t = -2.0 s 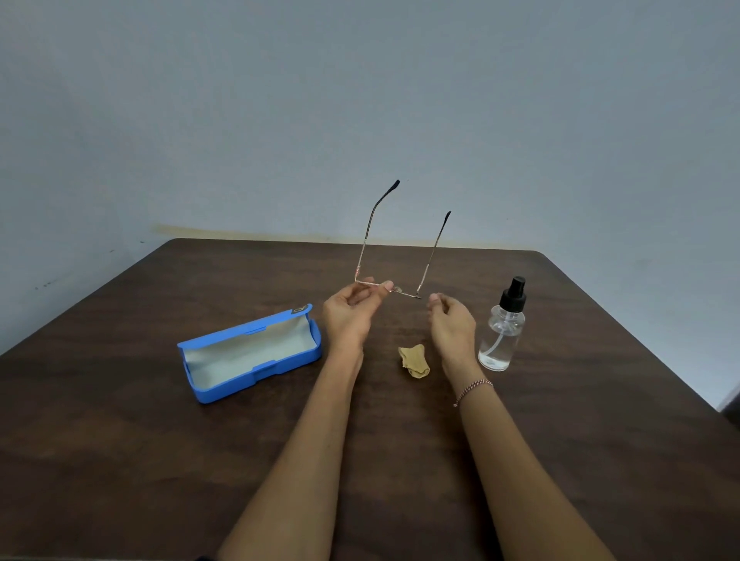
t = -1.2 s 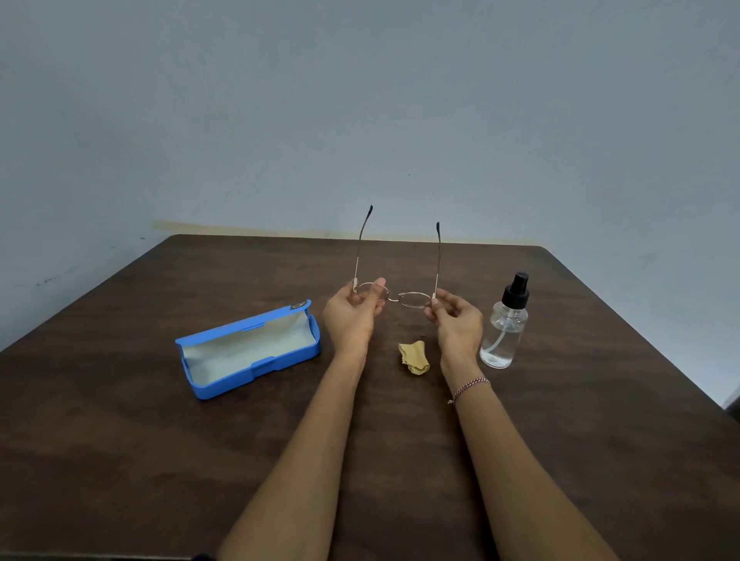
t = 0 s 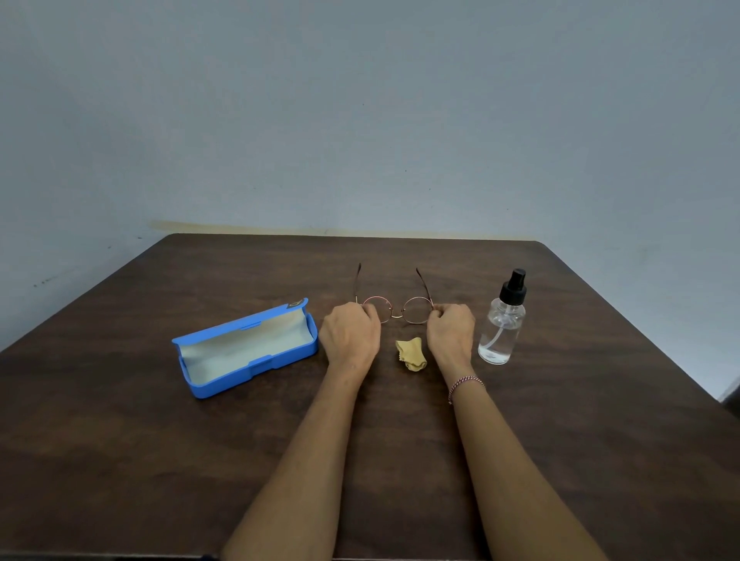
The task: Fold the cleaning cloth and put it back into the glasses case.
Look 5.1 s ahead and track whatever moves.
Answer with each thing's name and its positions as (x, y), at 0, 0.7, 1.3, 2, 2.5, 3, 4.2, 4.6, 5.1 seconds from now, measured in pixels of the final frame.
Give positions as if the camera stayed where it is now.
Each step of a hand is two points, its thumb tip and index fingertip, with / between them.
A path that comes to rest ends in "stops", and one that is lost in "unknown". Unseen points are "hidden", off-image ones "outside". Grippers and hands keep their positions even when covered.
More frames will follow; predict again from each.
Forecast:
yellow cleaning cloth: (412, 354) (412, 354) (414, 356) (384, 364) (373, 369) (352, 361) (257, 338) (252, 341) (258, 347)
left hand: (364, 300)/(363, 327) (369, 310)/(375, 336) (391, 347)/(412, 354) (357, 356)/(359, 356) (356, 352)/(357, 346) (353, 322)/(355, 333) (206, 351)/(190, 337) (199, 350)/(185, 333) (205, 334)/(188, 328)
right hand: (444, 310)/(435, 312) (427, 318)/(422, 309) (415, 356)/(411, 344) (404, 354)/(400, 336) (386, 343)/(386, 327) (373, 302)/(361, 319) (300, 323)/(310, 307) (296, 334)/(312, 305) (296, 340)/(318, 296)

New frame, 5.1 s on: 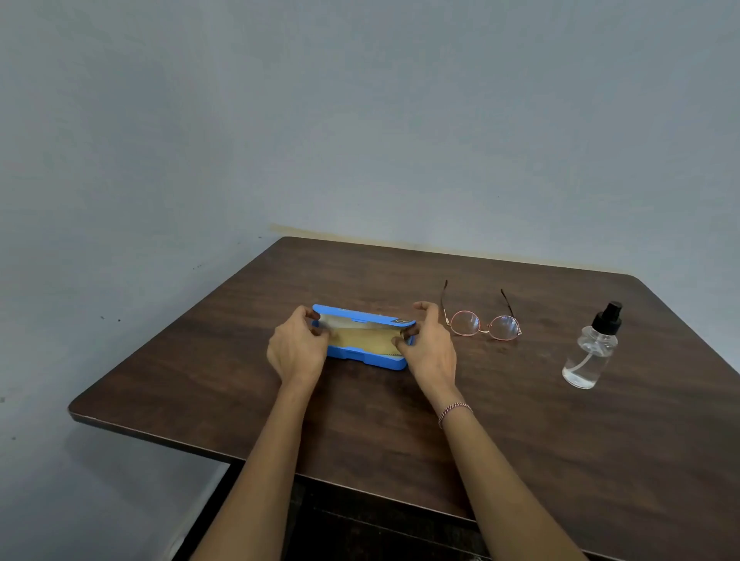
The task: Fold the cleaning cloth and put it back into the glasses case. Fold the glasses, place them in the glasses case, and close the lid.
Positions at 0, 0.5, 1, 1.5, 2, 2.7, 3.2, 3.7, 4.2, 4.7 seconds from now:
yellow cleaning cloth: (364, 340) (365, 341) (375, 347) (391, 345) (385, 349) (379, 350) (377, 351) (382, 353) (402, 434) (402, 434)
left hand: (326, 324)/(314, 317) (314, 326)/(315, 319) (318, 337)/(322, 336) (338, 331)/(340, 334) (339, 328)/(330, 313) (340, 327)/(332, 318) (334, 330)/(329, 315) (332, 329)/(320, 301) (391, 309)/(373, 286) (485, 307)/(467, 289)
right hand: (395, 339)/(417, 305) (401, 334)/(417, 301) (411, 331)/(423, 301) (417, 331)/(434, 300) (418, 337)/(435, 308) (419, 333)/(439, 310) (414, 336)/(423, 312) (418, 332)/(425, 306) (475, 312)/(486, 288) (514, 320)/(523, 303)

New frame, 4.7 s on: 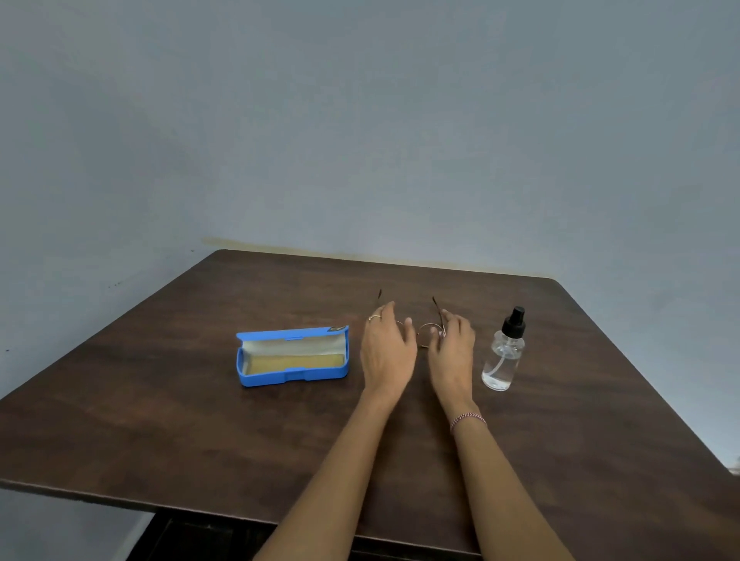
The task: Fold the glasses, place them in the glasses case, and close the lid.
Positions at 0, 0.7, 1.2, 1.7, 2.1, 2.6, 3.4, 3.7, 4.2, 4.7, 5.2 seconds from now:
round wire-frame glasses: (419, 332) (411, 336) (407, 320) (398, 325) (387, 338) (378, 344) (341, 350) (310, 357) (290, 357) stops
left hand: (406, 316)/(390, 299) (383, 324)/(376, 317) (369, 306)/(368, 301) (351, 313)/(348, 302) (339, 330)/(332, 312) (333, 337)/(326, 310) (293, 351)/(284, 332) (258, 354)/(262, 355) (242, 365)/(243, 361) (247, 356)/(249, 353) (250, 358)/(248, 353)
right hand: (437, 328)/(445, 310) (449, 336)/(447, 326) (440, 320)/(441, 312) (424, 327)/(450, 306) (412, 342)/(426, 319) (404, 350)/(426, 322) (402, 343)/(398, 350) (367, 353)/(365, 358) (339, 347)/(339, 351) (337, 349)/(338, 348) (338, 349)/(343, 343)

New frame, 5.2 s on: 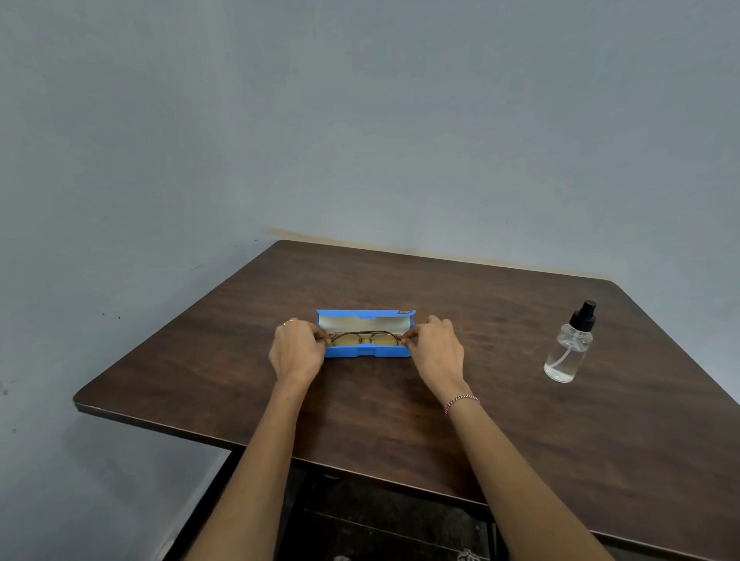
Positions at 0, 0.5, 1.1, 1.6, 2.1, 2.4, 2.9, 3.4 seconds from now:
blue glasses case: (365, 334) (365, 334) (369, 339) (370, 342) (369, 343) (376, 341) (437, 340) (441, 340)
left hand: (326, 335)/(323, 332) (320, 307)/(310, 303) (344, 329)/(340, 309) (340, 342)/(330, 319) (343, 346)/(328, 320) (351, 345)/(334, 319) (411, 341)/(397, 317) (467, 309)/(451, 283)
right hand: (406, 332)/(409, 327) (427, 301)/(423, 296) (389, 329)/(391, 318) (393, 341)/(420, 319) (395, 342)/(420, 324) (401, 340)/(430, 321) (463, 339)/(488, 327) (540, 298)/(538, 285)

